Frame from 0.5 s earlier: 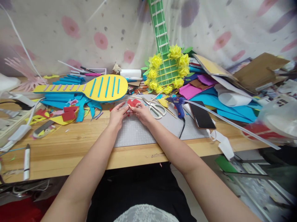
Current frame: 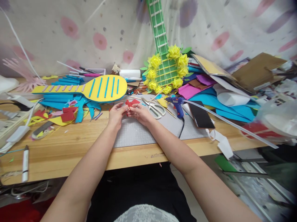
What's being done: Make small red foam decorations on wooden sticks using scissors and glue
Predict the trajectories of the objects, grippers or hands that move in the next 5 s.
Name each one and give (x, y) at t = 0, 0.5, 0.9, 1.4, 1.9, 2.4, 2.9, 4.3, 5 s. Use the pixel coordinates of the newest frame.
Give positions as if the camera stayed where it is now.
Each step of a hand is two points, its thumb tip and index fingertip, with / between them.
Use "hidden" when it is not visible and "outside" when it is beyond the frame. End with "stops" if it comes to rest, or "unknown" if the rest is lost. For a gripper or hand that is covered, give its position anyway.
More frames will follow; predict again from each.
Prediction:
small red foam piece: (129, 105) (130, 104) (132, 104) (130, 105) (131, 104) (130, 106) (131, 106) (126, 103) (123, 100)
left hand: (128, 105)/(123, 103) (128, 106)/(119, 106) (128, 103)/(125, 104) (128, 106)/(119, 106) (128, 106)/(118, 106) (129, 107)/(117, 107) (130, 107)/(120, 106) (126, 104)/(124, 106) (120, 103)/(120, 102)
right hand: (129, 108)/(133, 106) (126, 110)/(134, 103) (127, 109)/(136, 103) (126, 111)/(133, 103) (128, 109)/(134, 102) (127, 111)/(132, 103) (128, 112)/(133, 103) (145, 106)/(147, 104) (155, 111)/(157, 107)

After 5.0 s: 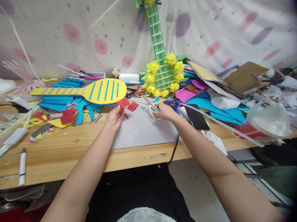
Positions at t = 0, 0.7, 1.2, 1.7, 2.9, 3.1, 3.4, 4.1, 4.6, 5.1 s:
small red foam piece: (123, 103) (119, 101) (121, 102) (120, 103) (124, 106) (126, 106) (126, 106) (131, 108) (129, 109) (129, 110)
white-handled scissors: (153, 109) (133, 115) (132, 113) (133, 112) (146, 108) (146, 109) (146, 110) (150, 111) (150, 111) (146, 109)
left hand: (120, 106)/(120, 105) (116, 104)/(117, 104) (118, 105)/(120, 105) (119, 106)/(121, 105) (124, 107)/(125, 107) (126, 107)/(126, 107) (127, 107)/(127, 108) (132, 111)/(133, 111) (129, 110)/(129, 110) (127, 111)/(129, 111)
right hand: (154, 113)/(155, 110) (129, 121)/(132, 121) (126, 114)/(132, 119) (128, 114)/(134, 118) (141, 101)/(143, 112) (143, 112)/(149, 112) (143, 110)/(145, 106) (129, 108)/(135, 103) (141, 104)/(142, 102) (148, 111)/(152, 112)

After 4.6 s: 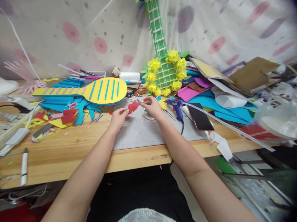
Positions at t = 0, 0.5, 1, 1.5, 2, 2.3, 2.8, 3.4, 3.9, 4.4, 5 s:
right hand: (141, 104)/(143, 101) (149, 111)/(153, 111) (144, 121)/(150, 115) (143, 121)/(150, 116) (143, 120)/(149, 116) (143, 122)/(149, 117) (142, 120)/(148, 117) (142, 118)/(149, 116) (143, 110)/(143, 106) (131, 109)/(132, 101) (132, 108)/(136, 99)

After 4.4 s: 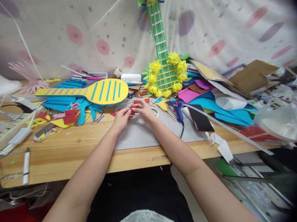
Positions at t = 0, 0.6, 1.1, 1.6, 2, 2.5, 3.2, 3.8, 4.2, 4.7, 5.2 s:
left hand: (134, 109)/(134, 110) (135, 110)/(136, 111) (135, 109)/(135, 110) (135, 109)/(135, 110) (136, 111)/(137, 112) (128, 105)/(130, 107) (133, 109)/(131, 109) stops
right hand: (132, 109)/(134, 101) (134, 109)/(137, 100) (134, 110)/(137, 99) (137, 110)/(134, 101) (137, 113)/(133, 103) (132, 111)/(138, 101) (132, 111)/(137, 104) (133, 110)/(138, 105) (131, 111)/(136, 105) (133, 110)/(138, 104) (133, 110)/(139, 104)

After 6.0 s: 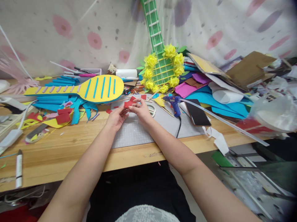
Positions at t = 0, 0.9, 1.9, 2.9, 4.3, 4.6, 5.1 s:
left hand: (124, 104)/(126, 105) (127, 104)/(127, 106) (128, 104)/(127, 104) (131, 106)/(128, 105) (126, 103)/(127, 105) stops
right hand: (128, 107)/(135, 102) (127, 106)/(135, 103) (127, 105)/(135, 100) (128, 104)/(134, 98) (126, 107)/(133, 103) (126, 108)/(132, 104) (124, 112)/(129, 104)

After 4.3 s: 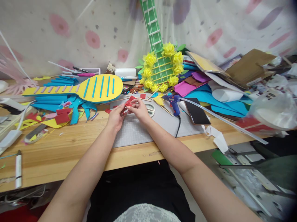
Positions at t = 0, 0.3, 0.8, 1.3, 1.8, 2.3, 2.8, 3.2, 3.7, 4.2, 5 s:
small red foam piece: (128, 104) (128, 106) (126, 106) (126, 107) (125, 107) (127, 108) (126, 107) (125, 107) (118, 105) (113, 104) (118, 106)
blue hot glue gun: (174, 101) (174, 101) (174, 101) (174, 101) (174, 101) (174, 101) (174, 101) (174, 101) (174, 101) (173, 101) (171, 89)
left hand: (125, 103)/(126, 105) (126, 104)/(127, 104) (124, 103)/(124, 105) (125, 103)/(123, 106) (122, 101)/(126, 106) (127, 105)/(126, 106) (125, 104)/(125, 105) (124, 104)/(124, 106) (116, 102)/(117, 104) (111, 102)/(111, 103) (117, 103)/(117, 104)
right hand: (125, 106)/(132, 103) (125, 107)/(131, 104) (123, 111)/(128, 104) (124, 113)/(126, 104) (125, 109)/(130, 105) (125, 112)/(130, 107) (126, 109)/(130, 106) (124, 109)/(128, 106) (154, 112)/(159, 115) (167, 103)/(171, 105) (163, 93)/(165, 96)

